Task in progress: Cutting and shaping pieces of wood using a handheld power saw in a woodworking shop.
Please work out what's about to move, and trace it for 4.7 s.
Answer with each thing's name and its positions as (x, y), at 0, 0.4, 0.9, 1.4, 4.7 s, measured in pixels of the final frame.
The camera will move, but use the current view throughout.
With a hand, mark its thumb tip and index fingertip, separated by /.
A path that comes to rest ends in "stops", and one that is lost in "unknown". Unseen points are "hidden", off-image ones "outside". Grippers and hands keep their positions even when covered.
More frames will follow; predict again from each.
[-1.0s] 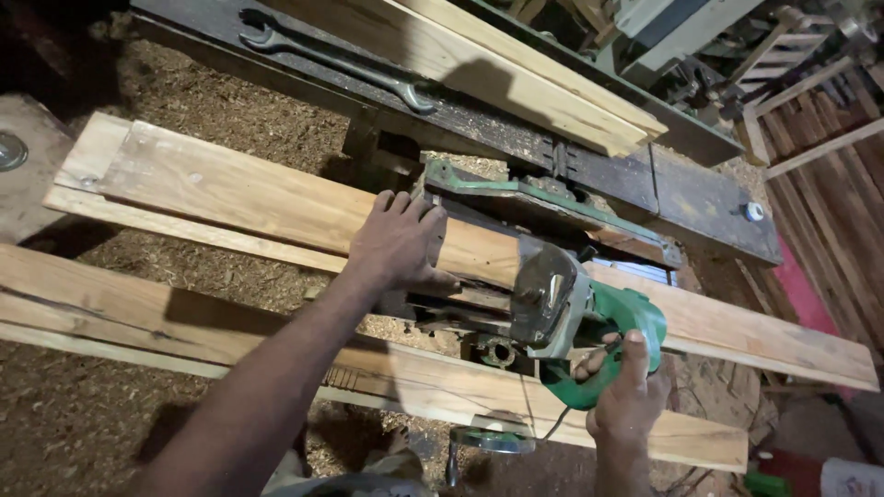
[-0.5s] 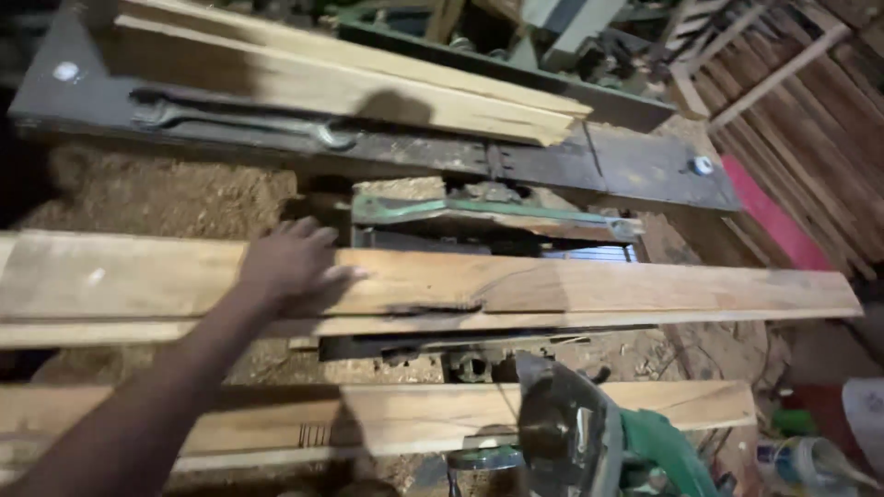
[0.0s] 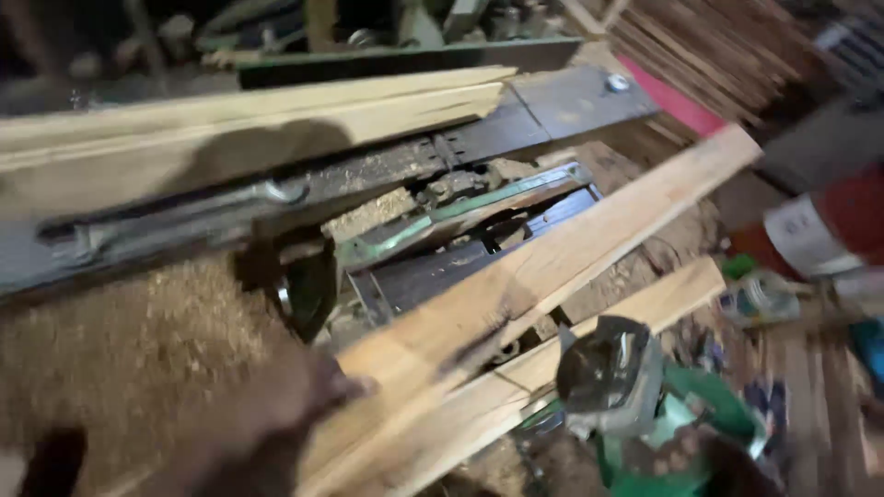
green handheld circular saw: (557, 362) (564, 380) (554, 357) (540, 355) (551, 390)
long wooden plank with dark crack: (486, 304) (474, 316) (463, 317) (475, 314) (521, 341)
left hand: (369, 387)/(333, 389) (377, 422)/(352, 413) (382, 420)/(360, 424) (384, 429)/(362, 431) (394, 471)/(380, 461)

